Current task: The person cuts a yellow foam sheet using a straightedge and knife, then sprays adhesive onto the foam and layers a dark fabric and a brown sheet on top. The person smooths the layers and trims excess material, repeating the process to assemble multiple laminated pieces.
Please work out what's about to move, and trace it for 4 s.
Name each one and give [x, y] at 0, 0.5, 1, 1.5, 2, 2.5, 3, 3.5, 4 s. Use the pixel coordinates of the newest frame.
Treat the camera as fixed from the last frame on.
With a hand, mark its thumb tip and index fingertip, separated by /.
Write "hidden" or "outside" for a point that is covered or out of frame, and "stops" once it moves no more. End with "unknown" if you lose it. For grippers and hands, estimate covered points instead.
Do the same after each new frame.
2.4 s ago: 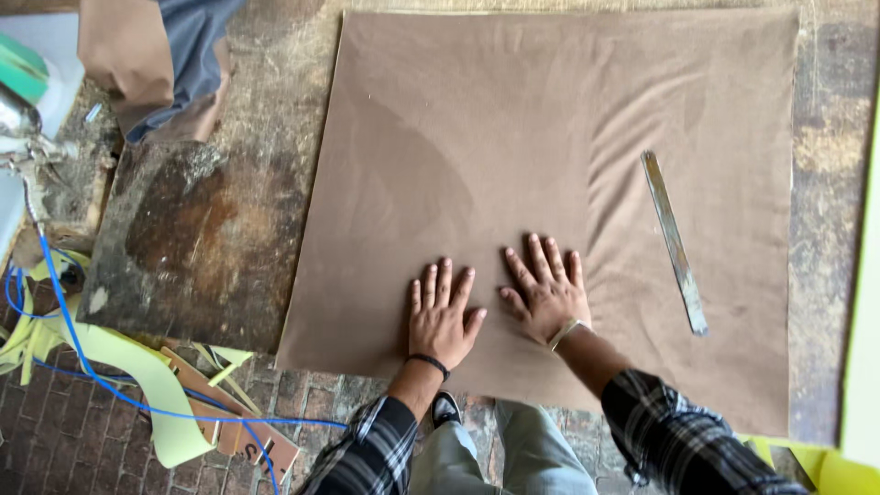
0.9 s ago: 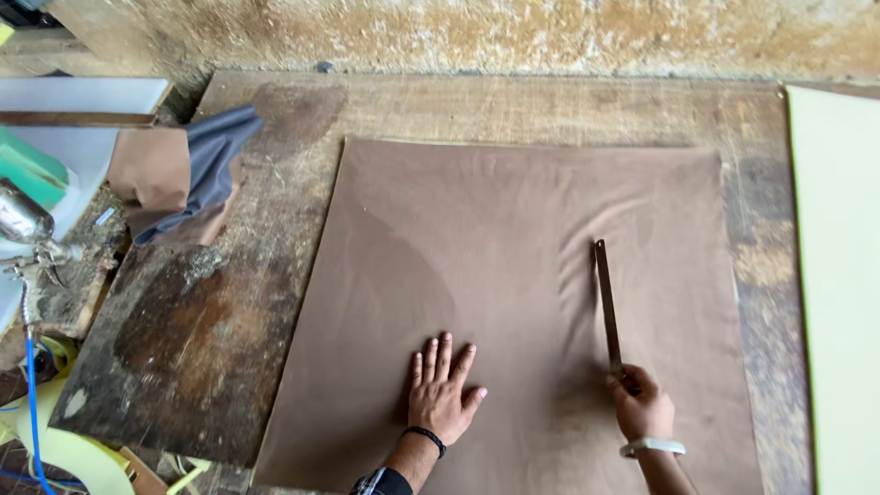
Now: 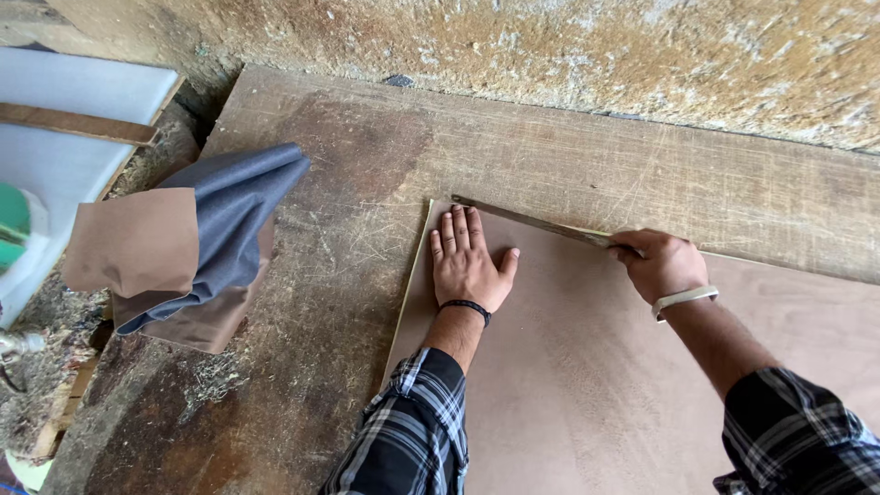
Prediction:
long metal blade: [543, 224] [556, 224] [619, 239] [696, 255] [802, 284] [794, 179] [716, 207] [655, 165] [540, 397]
long thin foam strip: hidden hidden [859, 228] [859, 228] [859, 228] [859, 228] [772, 211] [705, 206] [519, 355]
left hand: [512, 251]/[467, 207] [508, 249]/[460, 207] [502, 251]/[455, 207] [496, 254]/[451, 209] [492, 258]/[450, 211] [493, 257]/[450, 211] [493, 257]/[450, 211] [502, 250]/[457, 203] [516, 276]/[503, 233]
right hand: [613, 251]/[614, 241] [628, 238]/[621, 234] [699, 249]/[691, 244] [764, 263]/[744, 257] [856, 291]/[836, 278] [817, 264]/[822, 258] [758, 265]/[770, 265] [658, 274]/[659, 272] [514, 479]/[513, 480]

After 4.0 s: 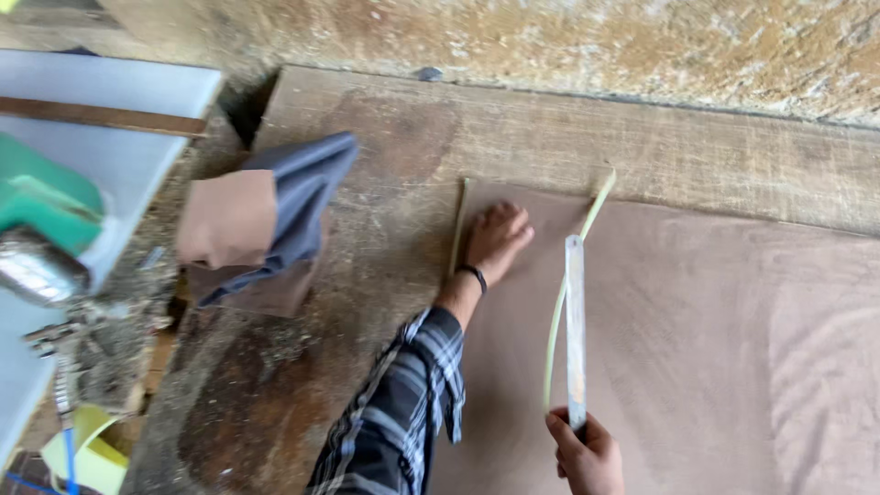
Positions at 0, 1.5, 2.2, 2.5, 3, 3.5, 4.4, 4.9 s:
long metal blade: [575, 334] [478, 253] [482, 251] [479, 312] [451, 423] outside [675, 478] outside
large brown fabric with dark backing: [715, 406] [715, 406] [715, 406] [715, 406] [715, 406] outside [694, 481] [694, 481]
long thin foam strip: [562, 292] [295, 329] stops
medium thin foam strip: hidden hidden hidden [473, 259] [473, 259] [473, 259] [426, 335] [316, 493]
left hand: [545, 238]/[529, 204] [397, 300]/[393, 261] [411, 316]/[405, 277] [411, 315]/[405, 276] [409, 328]/[411, 286] [418, 403]/[420, 369] [413, 398]/[405, 393] outside
right hand: [551, 416]/[549, 419] [467, 319]/[482, 294] [469, 323]/[486, 303] [461, 381]/[480, 359] outside/[455, 478] outside outside outside

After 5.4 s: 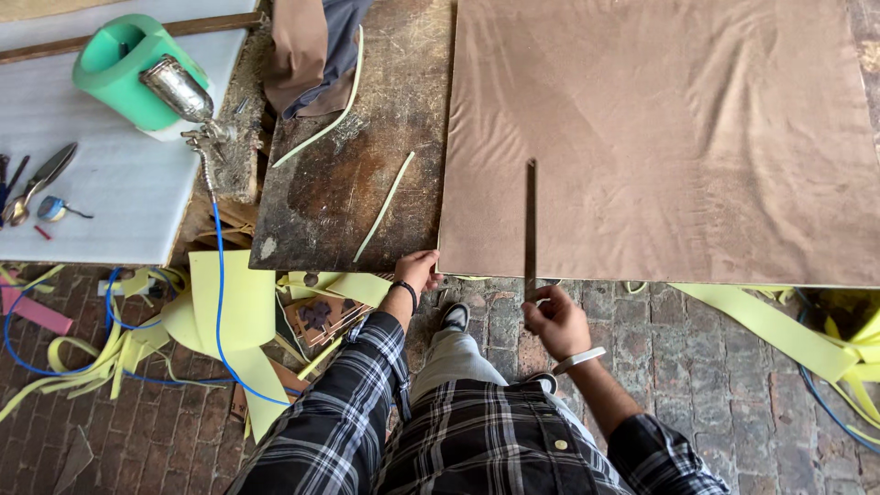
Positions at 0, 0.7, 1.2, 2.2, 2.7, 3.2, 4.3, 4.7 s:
long metal blade: [531, 241] [439, 257] [437, 285] [470, 318] [566, 340] [718, 352] [592, 126] [703, 104]
medium thin foam strip: [385, 206] [385, 206] [385, 206] [400, 217] [408, 221] [612, 292] [620, 299] [620, 299]
short thin foam strip: hidden [461, 267] [467, 274] [421, 261] [422, 269] [609, 325] hidden hidden
left hand: [441, 245]/[444, 247] [461, 236]/[468, 239] [466, 243]/[466, 247] [418, 239]/[416, 239] [428, 246]/[425, 238] [606, 327]/[615, 319] [496, 129]/[472, 99] [494, 129]/[464, 103]
right hand: [524, 306]/[529, 300] [464, 323]/[474, 300] [462, 346]/[476, 325] [473, 395]/[489, 376] [539, 411]/[557, 394] [649, 409]/[671, 391] [590, 217]/[597, 204] [687, 193]/[687, 197]

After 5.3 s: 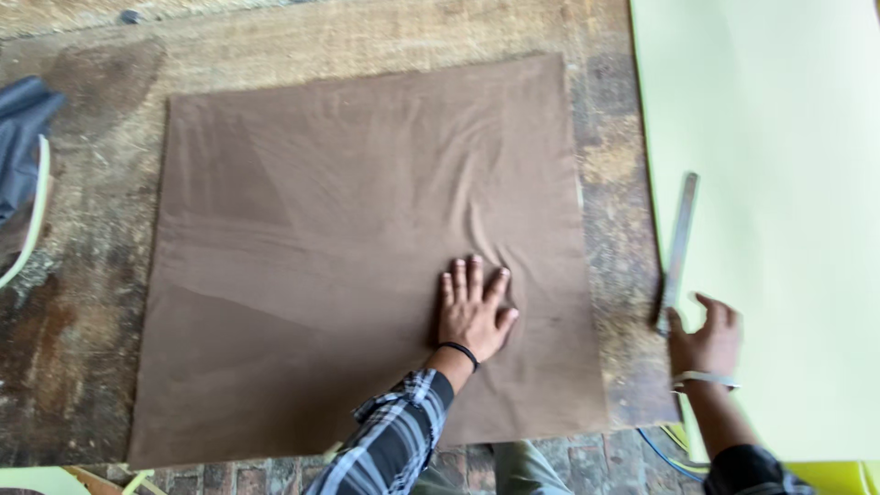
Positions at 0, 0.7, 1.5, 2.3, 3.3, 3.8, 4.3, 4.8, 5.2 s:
large brown fabric with dark backing: [374, 261] [374, 253] [290, 268] [307, 260] [284, 258] [288, 283] stops
left hand: [510, 314]/[496, 270] [282, 449]/[245, 478] [264, 362]/[269, 347] [391, 239]/[392, 217] [291, 375]/[284, 333] [213, 432]/[215, 402] [61, 412]/[70, 401] outside outside
right hand: [666, 306]/[690, 296] [538, 327]/[546, 315] [382, 324]/[392, 304] [445, 282]/[471, 246] [365, 296]/[371, 254] [241, 414]/[252, 354] [137, 392]/[128, 337] [57, 379]/[83, 338] [75, 414]/[105, 388]

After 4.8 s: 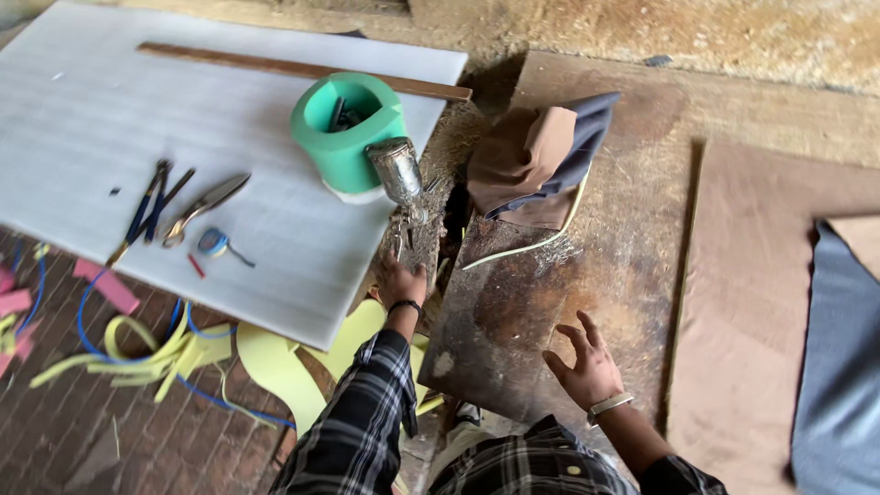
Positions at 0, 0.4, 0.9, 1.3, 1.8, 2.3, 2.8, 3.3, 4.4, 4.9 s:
metal spray gun with blue hose: [401, 203] [421, 209] [780, 369] outside outside outside outside outside outside outside
left hand: [422, 259]/[387, 240] [435, 258]/[420, 255] [676, 406]/[674, 396] outside outside outside outside outside outside outside
right hand: [545, 358]/[561, 329] [559, 399]/[577, 383] [671, 386]/[732, 380] outside outside outside outside outside outside outside

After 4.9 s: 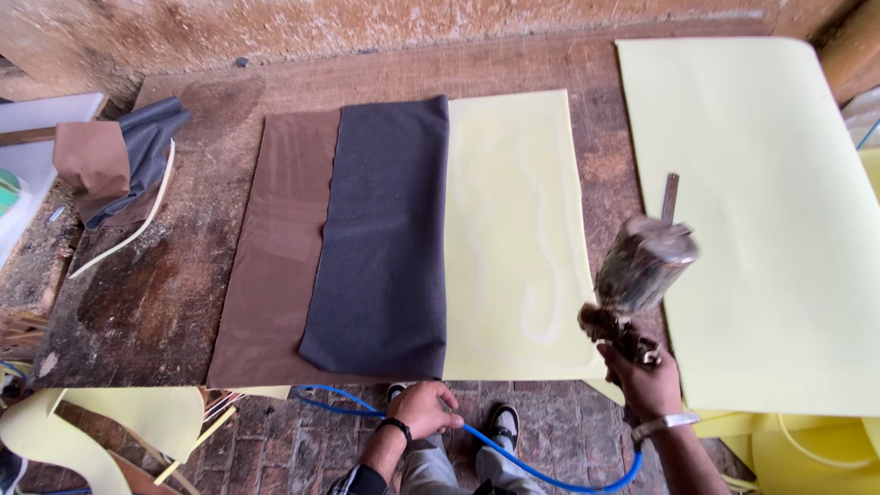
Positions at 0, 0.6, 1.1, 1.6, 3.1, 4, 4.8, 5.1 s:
large brown fabric with dark backing: [344, 237] [344, 237] [344, 237] [344, 237] [344, 237] [332, 257] [403, 253] [412, 260]
metal spray gun with blue hose: [633, 300] [661, 314] [620, 363] [453, 328] [25, 248] hidden hidden hidden
left hand: [459, 425]/[452, 411] [440, 434]/[433, 421] [350, 463]/[347, 446] [265, 464]/[265, 443] [29, 295]/[15, 284] [301, 371]/[314, 341] [490, 325]/[486, 302] [559, 332]/[556, 300]
right hand: [603, 347]/[608, 336] [618, 358]/[634, 336] [556, 401]/[575, 377] [415, 374]/[435, 343] [151, 342]/[176, 329] [348, 374]/[349, 366] [628, 410]/[637, 408] [627, 403]/[631, 410]

